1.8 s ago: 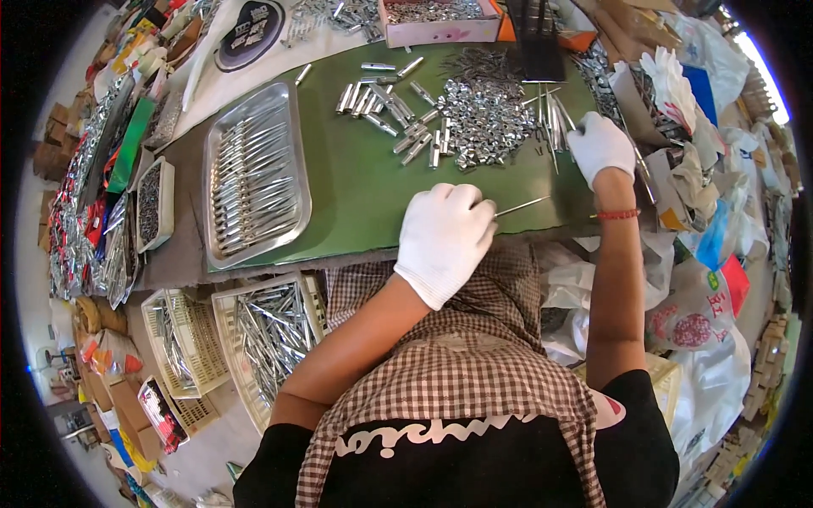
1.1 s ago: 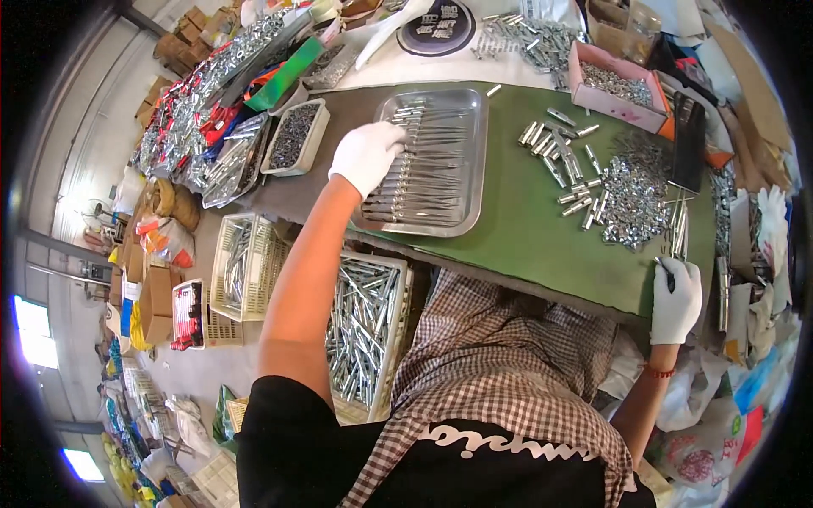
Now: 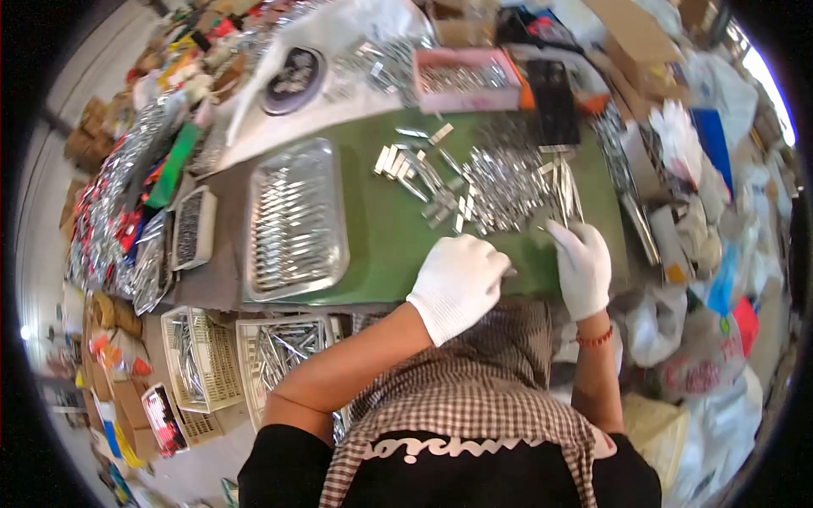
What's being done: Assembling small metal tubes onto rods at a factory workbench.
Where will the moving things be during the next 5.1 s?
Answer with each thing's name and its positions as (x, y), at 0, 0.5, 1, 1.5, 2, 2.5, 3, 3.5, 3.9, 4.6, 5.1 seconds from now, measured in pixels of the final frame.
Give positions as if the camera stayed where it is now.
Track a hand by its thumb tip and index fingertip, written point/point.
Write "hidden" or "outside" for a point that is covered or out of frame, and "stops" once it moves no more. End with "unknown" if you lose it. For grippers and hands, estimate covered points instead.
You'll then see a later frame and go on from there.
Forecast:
thin metal rod: (545, 230) (525, 273) (537, 272) (521, 273) (530, 270) (539, 266) (405, 224) (308, 197) hidden hidden hidden
small metal tube: (509, 272) (505, 275) (506, 274) (508, 274) (509, 274) (510, 275) (384, 233) (284, 202) hidden hidden hidden
thin metal rod: hidden hidden hidden hidden hidden hidden (593, 217) (593, 213) (606, 212) (570, 238) (521, 264)
left hand: (492, 272)/(492, 269) (495, 281)/(499, 273) (496, 282)/(499, 272) (496, 283)/(499, 270) (491, 284)/(490, 276) (503, 282)/(506, 269) (437, 249)/(430, 245) (279, 205)/(284, 204) (380, 206)/(386, 199) (469, 250)/(471, 239) (488, 273)/(490, 263)
right hand: (559, 247)/(554, 229) (540, 273)/(539, 267) (559, 231)/(560, 227) (532, 264)/(525, 259) (516, 282)/(507, 269) (637, 240)/(648, 216) (591, 218)/(598, 214) (596, 214)/(604, 212) (607, 213)/(613, 210) (572, 247)/(575, 239) (537, 268)/(531, 261)

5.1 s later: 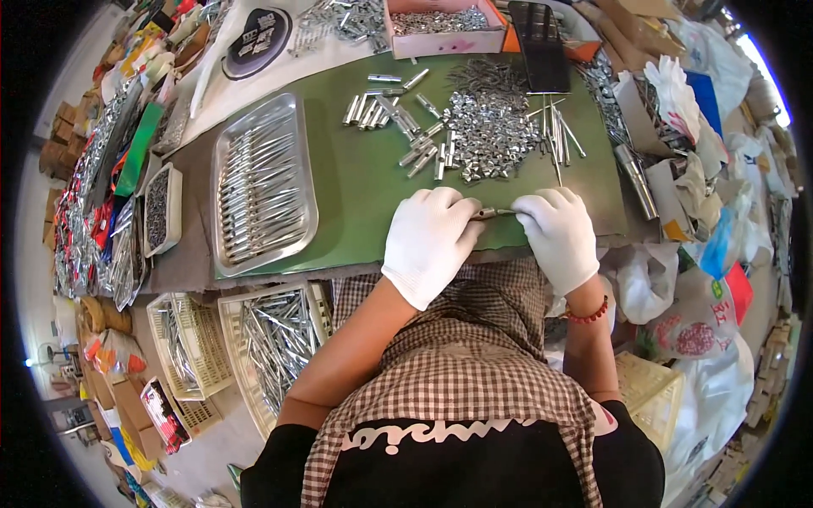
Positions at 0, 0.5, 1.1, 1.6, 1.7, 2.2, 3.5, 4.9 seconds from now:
thin metal rod: (508, 212) (501, 217) (516, 212) hidden hidden hidden (522, 208) (265, 156)
small metal tube: (484, 213) (486, 220) (487, 219) (480, 220) hidden hidden (488, 218) (242, 163)
thin metal rod: (570, 133) (570, 133) (570, 133) (570, 133) (570, 133) (570, 133) (570, 133) (580, 160)
left hand: (471, 223)/(474, 212) (472, 230)/(474, 219) (475, 229)/(476, 220) (474, 233)/(469, 222) (473, 232)/(467, 222) (471, 232)/(468, 221) (476, 229)/(477, 219) (245, 167)/(245, 165)
right hand: (525, 216)/(519, 208) (514, 217)/(511, 209) (538, 180)/(533, 178) (497, 219)/(493, 214) (494, 221)/(492, 218) (496, 223)/(491, 216) (617, 194)/(635, 175) (592, 176)/(597, 169)

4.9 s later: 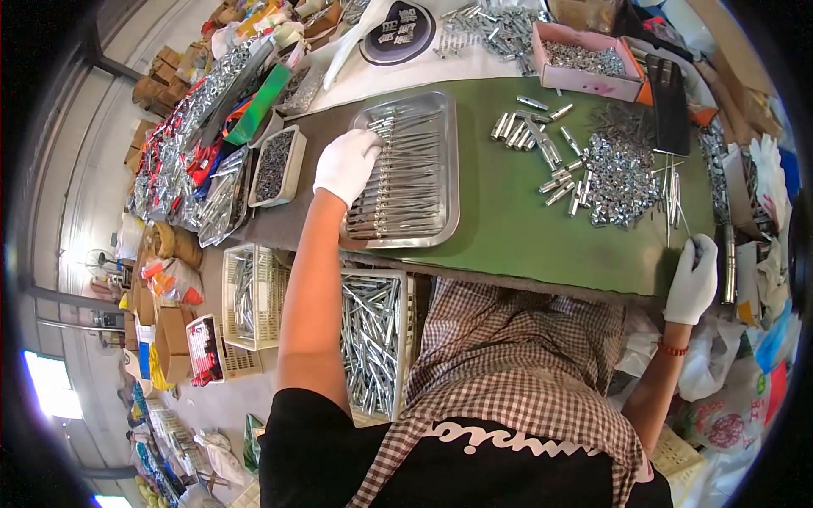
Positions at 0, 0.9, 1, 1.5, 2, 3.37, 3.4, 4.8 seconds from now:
thin metal rod: (686, 225) (687, 226) (686, 225) (686, 224) (689, 227) (621, 264) (619, 263) (628, 263)
small metal tube: (560, 193) (560, 193) (560, 193) (560, 193) (560, 193) (599, 264) (599, 264) (607, 266)
left hand: (380, 150)/(379, 147) (377, 150)/(377, 142) (376, 150)/(379, 143) (375, 152)/(385, 160) (487, 171)/(498, 164) (586, 269)/(592, 260) (586, 269)/(592, 260) (596, 272)/(600, 263)
right hand: (691, 242)/(697, 237) (691, 244)/(696, 237) (691, 244)/(696, 237) (691, 244)/(696, 237) (694, 253)/(694, 239) (626, 269)/(625, 261) (625, 268)/(623, 261) (636, 256)/(633, 249)

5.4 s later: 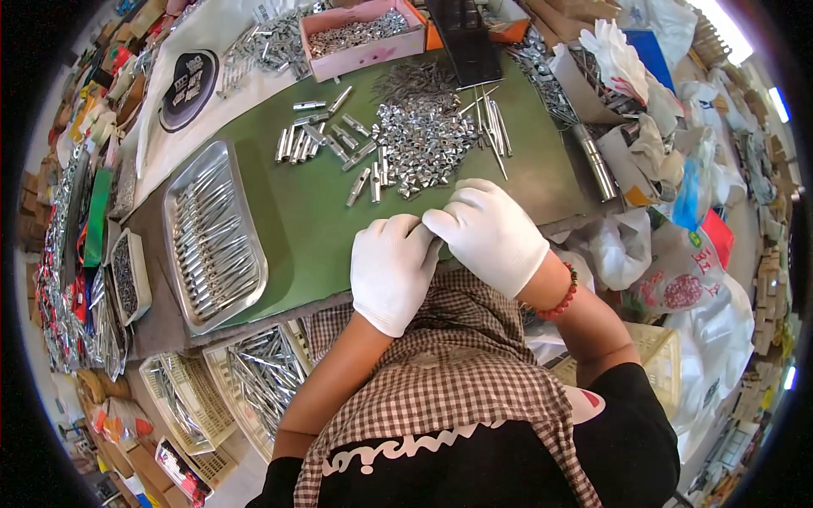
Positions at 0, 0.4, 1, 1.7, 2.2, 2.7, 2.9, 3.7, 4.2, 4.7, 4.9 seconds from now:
thick steel tapping bar: (594, 161) (589, 147) (469, 241) (584, 161) (604, 164) stops
thin metal rod: (474, 215) (482, 211) (484, 206) (478, 209) (475, 212) (301, 169) (245, 159) hidden hidden hidden hidden
small metal tube: (450, 227) (449, 227) (442, 228) (448, 227) (450, 224) (274, 190) (214, 182) hidden hidden hidden hidden
thin metal rod: hidden hidden hidden (506, 128) (516, 119) (521, 163) (509, 177) (495, 166) (458, 224) (454, 226) (451, 228)
small metal tube: (358, 187) (358, 187) (358, 187) (358, 187) (358, 187) (358, 187) (358, 187) (363, 176) (432, 234) stops
left hand: (430, 246)/(424, 236) (437, 241)/(436, 232) (438, 241)/(431, 232) (436, 241)/(433, 234) (441, 236)/(441, 226) (377, 218)/(370, 216) (210, 191)/(207, 187) (358, 192)/(354, 173) (419, 245)/(423, 234) stops
right hand: (449, 235)/(439, 224) (586, 163)/(593, 133) (478, 269)/(480, 215) (575, 162)/(587, 143) (529, 131)/(543, 130) (520, 169)/(524, 160) (508, 178)/(512, 173) (506, 183)/(498, 165) (478, 222)/(471, 215) (470, 224)/(464, 217) (466, 224)/(460, 219)

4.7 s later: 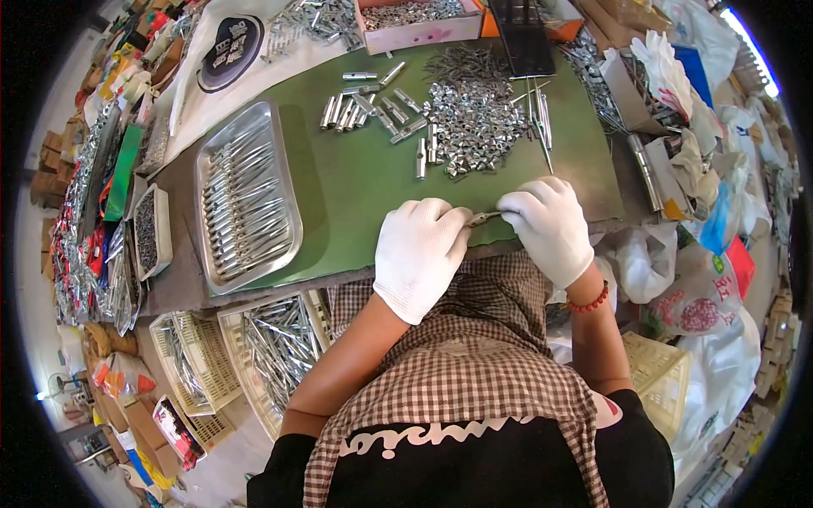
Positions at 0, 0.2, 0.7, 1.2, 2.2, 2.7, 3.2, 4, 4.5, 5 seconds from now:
thick steel tapping bar: (645, 173) (645, 173) (645, 173) (645, 173) (645, 173) (645, 173) (645, 173) (561, 211) (575, 186) (641, 173)
thin metal rod: (494, 213) (491, 215) (513, 206) (497, 213) (491, 216) hidden hidden (511, 206) stops
right hand: (510, 214)/(505, 206) (505, 214)/(501, 207) (537, 138)/(539, 133) (498, 216)/(501, 205) (495, 218)/(494, 213) (494, 220)/(491, 213) (491, 223)/(490, 216) (555, 230)/(571, 180) (570, 206)/(592, 164) (555, 120)/(567, 118)

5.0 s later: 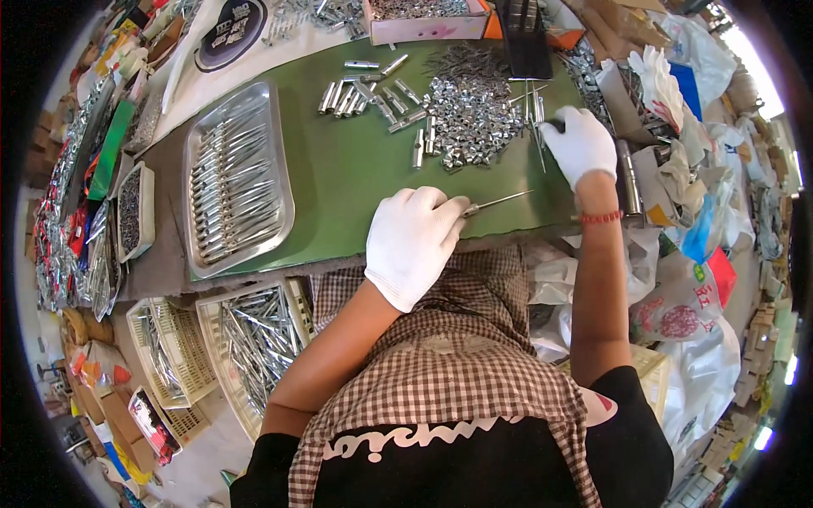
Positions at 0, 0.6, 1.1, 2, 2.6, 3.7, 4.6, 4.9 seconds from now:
thin metal rod: (504, 199) (292, 145) (129, 135) (237, 129) hidden hidden hidden hidden
small metal tube: (470, 211) (306, 183) (171, 173) (214, 143) hidden hidden hidden hidden
thin metal rod: hidden hidden (566, 153) (563, 151) (559, 153) (551, 132) stops
left hand: (456, 222)/(460, 206) (416, 190)/(410, 185) (153, 173)/(155, 154) (215, 144)/(215, 138) (207, 114)/(214, 112) (369, 282)/(360, 272) (392, 284)/(385, 263) (391, 271)/(398, 255)
right hand: (549, 121)/(560, 121) (580, 146)/(584, 140) (570, 167)/(576, 161) (565, 164)/(571, 159) (561, 169)/(569, 163) (556, 157)/(550, 143) stops

